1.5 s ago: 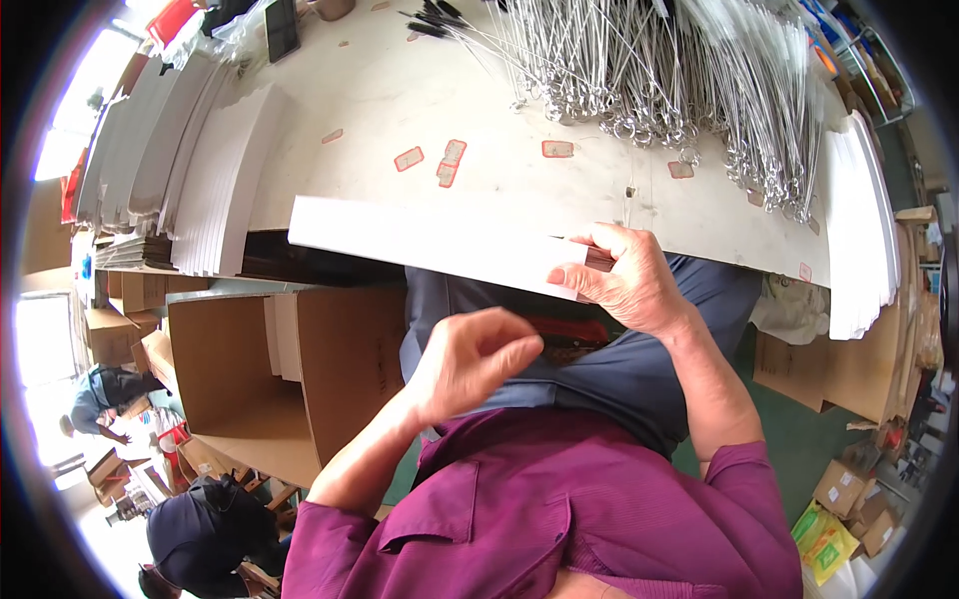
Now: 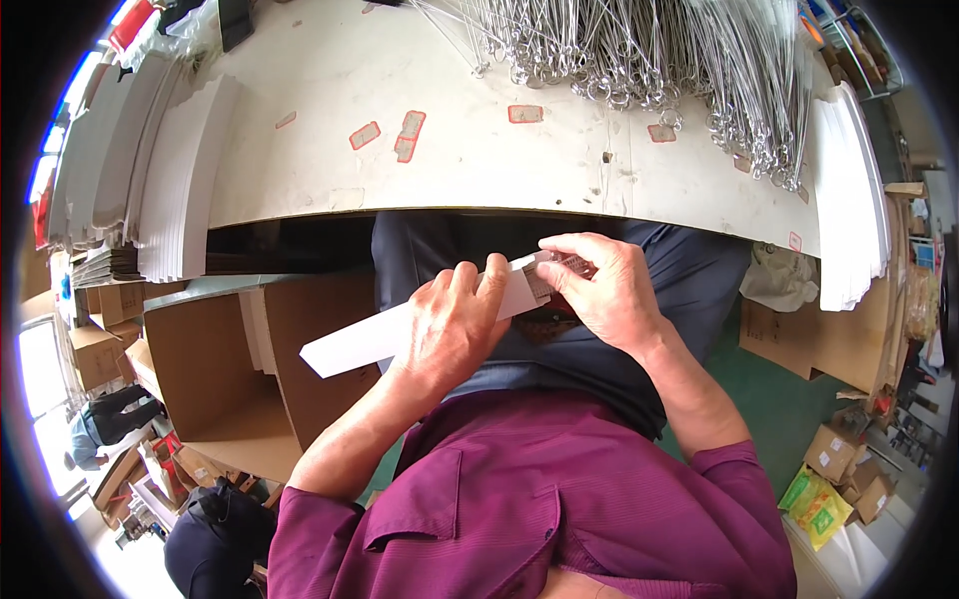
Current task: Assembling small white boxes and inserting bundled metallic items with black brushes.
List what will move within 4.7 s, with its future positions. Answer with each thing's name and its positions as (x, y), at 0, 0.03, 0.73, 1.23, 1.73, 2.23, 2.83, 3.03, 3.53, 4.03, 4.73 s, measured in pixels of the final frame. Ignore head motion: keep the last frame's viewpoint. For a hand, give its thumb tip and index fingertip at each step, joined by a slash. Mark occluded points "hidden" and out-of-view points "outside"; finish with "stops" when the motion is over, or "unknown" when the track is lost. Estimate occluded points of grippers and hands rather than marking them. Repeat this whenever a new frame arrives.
long white cardboard box: (427, 319) (427, 319) (433, 321) (444, 322) (482, 307) (485, 312) (497, 315) (498, 315) (497, 312) (498, 311) (474, 307)
bundle of wire brushes with metal rings: (548, 273) (549, 273) (555, 280) (528, 272) (515, 263) hidden hidden hidden hidden hidden hidden
left hand: (493, 316)/(499, 257) (494, 316)/(499, 257) (497, 319)/(498, 263) (506, 319)/(490, 264) (513, 314)/(487, 265) (520, 322)/(495, 268) (530, 324)/(518, 272) (531, 323)/(517, 273) (526, 319)/(502, 271) (525, 323)/(503, 278) (512, 314)/(484, 272)
right hand: (545, 263)/(544, 245) (545, 261)/(544, 244) (568, 250)/(563, 241) (538, 270)/(538, 227) (523, 313)/(527, 262) (532, 307)/(522, 273) (547, 293)/(539, 269) (541, 293)/(532, 278) (516, 285)/(519, 288) (524, 279)/(531, 289) (503, 309)/(501, 272)

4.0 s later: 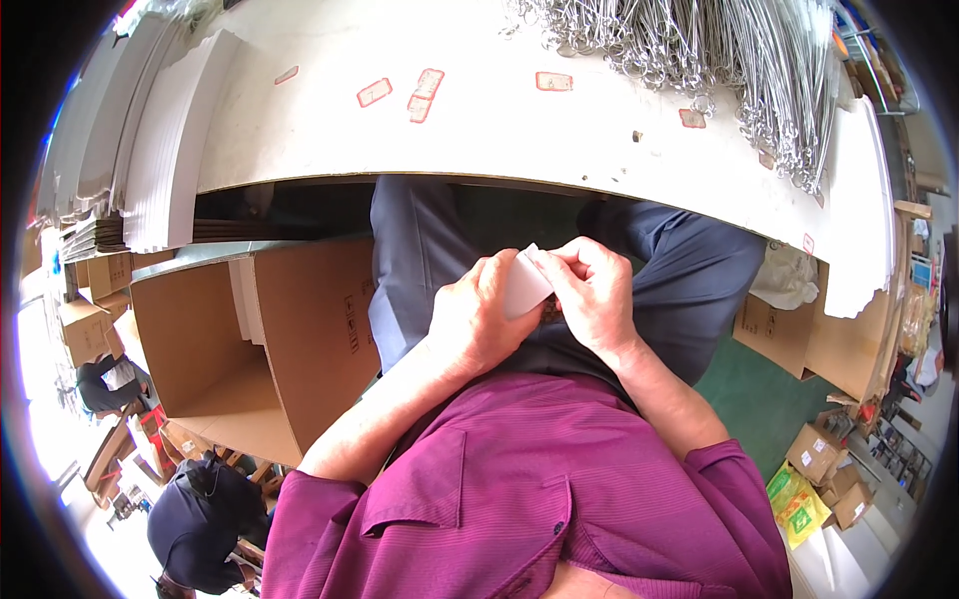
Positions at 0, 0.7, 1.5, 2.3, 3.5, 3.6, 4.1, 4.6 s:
long white cardboard box: (514, 291) (489, 286) (203, 133) (196, 127) stops
long white cardboard box: (857, 208) (857, 208) (857, 208) (857, 208) (859, 208) (870, 172) (541, 162) (485, 173)
left hand: (533, 301)/(513, 253) (520, 291)/(492, 246) (239, 124)/(230, 124) (348, 117)/(336, 88) (351, 111)/(345, 90) (354, 112)/(349, 90) (548, 231)/(581, 142) (521, 202)/(542, 123)
right hand: (537, 256)/(543, 267) (512, 286)/(513, 247) (583, 147)/(585, 145) (699, 170)/(703, 169) (839, 275)/(872, 277) (835, 263)/(872, 260) (625, 226)/(632, 149) (625, 200)/(653, 148)

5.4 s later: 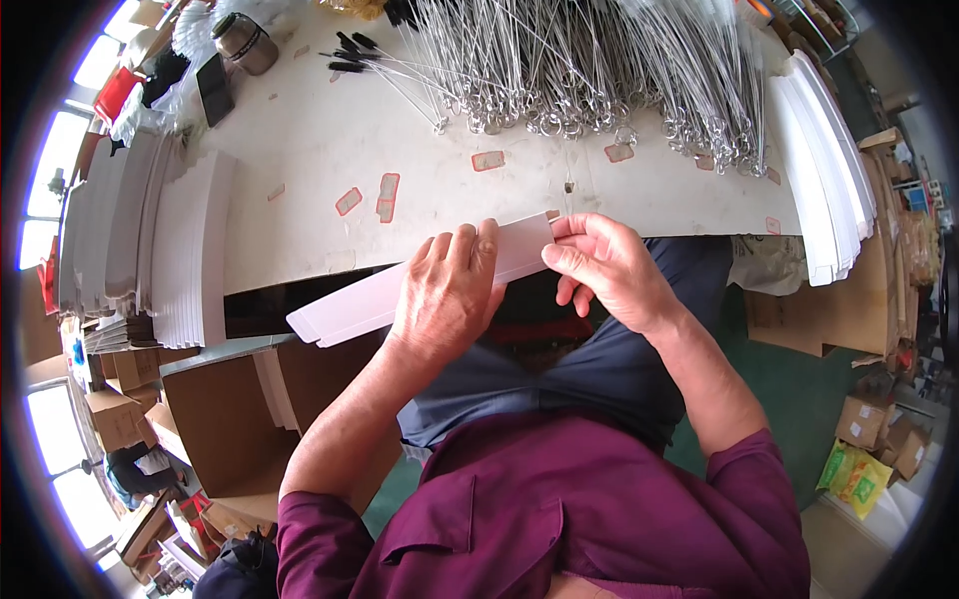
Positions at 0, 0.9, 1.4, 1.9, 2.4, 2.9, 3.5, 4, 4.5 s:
long white cardboard box: (435, 280) (452, 284) (453, 269) (455, 213) (464, 227) (459, 232) (466, 316) (469, 315) (488, 322)
left hand: (490, 283)/(492, 222) (494, 295)/(486, 232) (475, 295)/(460, 225) (461, 240)/(442, 188) (476, 268)/(445, 202) (387, 276)/(352, 225) (504, 333)/(481, 282) (500, 332)/(467, 293) (526, 334)/(489, 274)
right hand: (546, 249)/(542, 239) (541, 279)/(528, 224) (531, 277)/(508, 220) (533, 218)/(519, 172) (510, 255)/(501, 190) (551, 242)/(566, 168) (540, 288)/(518, 260) (538, 291)/(546, 246) (516, 309)/(514, 313)

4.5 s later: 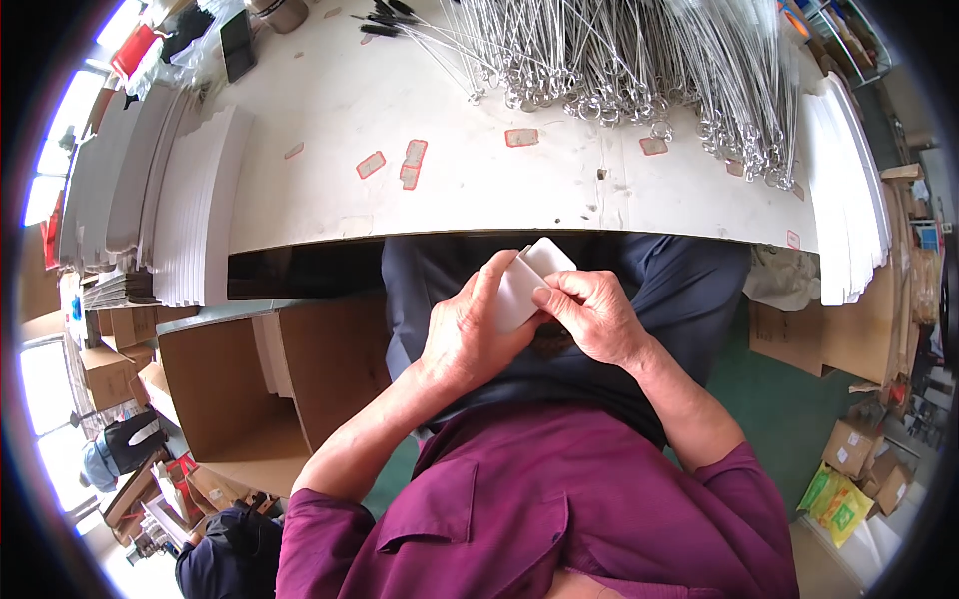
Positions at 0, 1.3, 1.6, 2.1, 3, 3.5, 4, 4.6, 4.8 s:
long white cardboard box: (505, 302) (513, 310) (517, 312) (514, 317) (465, 325) (306, 227) (287, 160) (284, 178) (284, 178)
left hand: (541, 319)/(509, 254) (535, 319)/(510, 269) (534, 326)/(512, 279) (533, 328)/(508, 281) (485, 352)/(451, 298) (304, 205)/(298, 200) (359, 116)/(348, 107) (486, 111)/(466, 112) (464, 103)/(455, 105)
right hand: (534, 292)/(531, 296) (526, 284)/(529, 280) (536, 281)/(538, 289) (531, 297)/(530, 290) (547, 243)/(541, 217) (553, 201)/(549, 198) (546, 207)/(546, 206) (545, 210)/(544, 211) (559, 161)/(559, 159)

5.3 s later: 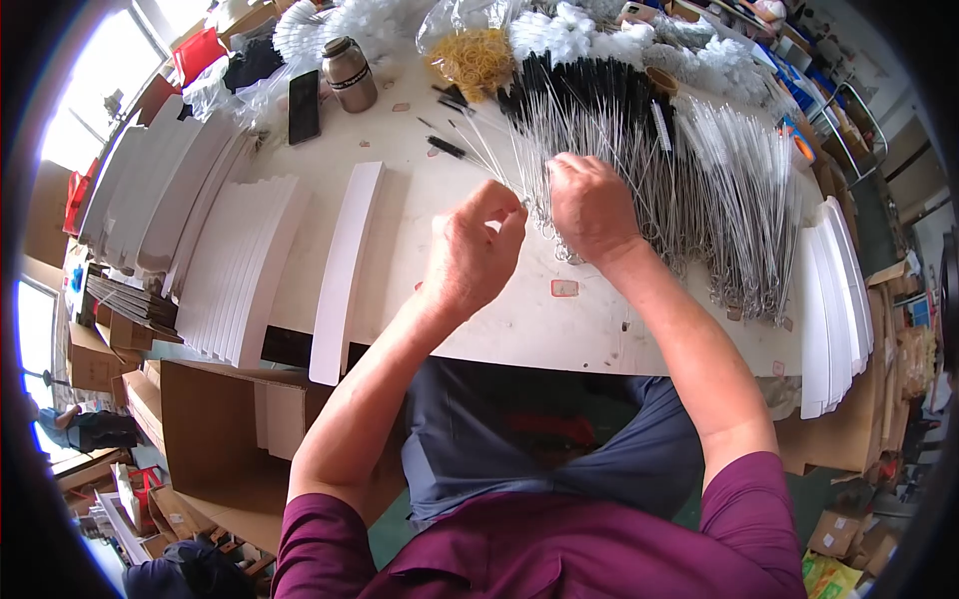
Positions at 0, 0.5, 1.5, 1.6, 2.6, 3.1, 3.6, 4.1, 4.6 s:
ring of black-bristled wire brushes: (484, 150) (403, 114) (589, 360) (599, 361) (746, 353) (744, 352) (746, 353) (727, 282) (718, 295)
ring of small white-tipped wire brushes: hidden hidden hidden hidden hidden (667, 194) (715, 200) (761, 150) (710, 238)
left hand: (512, 213)/(512, 210) (283, 47)/(310, 47) (513, 270)/(510, 272) (521, 275)/(518, 277) (664, 267)/(661, 263) (657, 289)/(658, 276) (706, 279)/(712, 278) (749, 85)/(748, 92) (725, 25)/(703, 40)
right hand: (557, 183)/(557, 169) (576, 182)/(579, 166) (588, 370)/(558, 381) (597, 371)/(571, 380) (748, 319)/(730, 320) (747, 320)/(727, 322) (746, 320)/(728, 320) (741, 230)/(726, 235) (729, 219)/(711, 230)

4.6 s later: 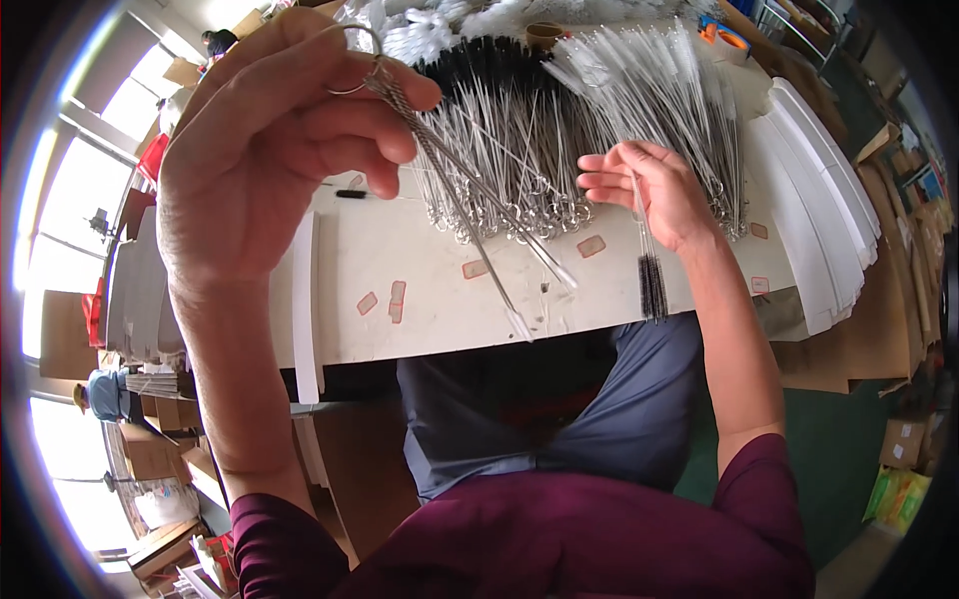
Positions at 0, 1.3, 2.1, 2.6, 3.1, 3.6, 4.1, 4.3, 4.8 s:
ring of black-bristled wire brushes: (643, 225) (565, 267) (614, 234) (514, 235) (453, 274) (474, 300) (475, 314) (473, 318) (472, 336)
ring of small white-tipped wire brushes: (457, 187) (407, 336) (393, 348) (399, 352) (427, 327) (456, 319) (459, 318) (460, 322) (469, 336)
left hand: (291, 42)/(348, 32) (346, 268)/(348, 285) (310, 264)/(322, 277) (314, 254)/(330, 277) (337, 233)/(356, 246) (355, 227)/(368, 241) (381, 240)/(380, 247) (382, 255)/(377, 253) (455, 325)/(466, 323)
right hand: (623, 140)/(605, 160) (548, 239)/(538, 272) (614, 223)/(572, 216) (552, 287)/(531, 243) (482, 315)/(491, 334) (508, 337)/(492, 350) (512, 348)/(496, 363) (508, 355)/(496, 370) (513, 362)/(511, 388)

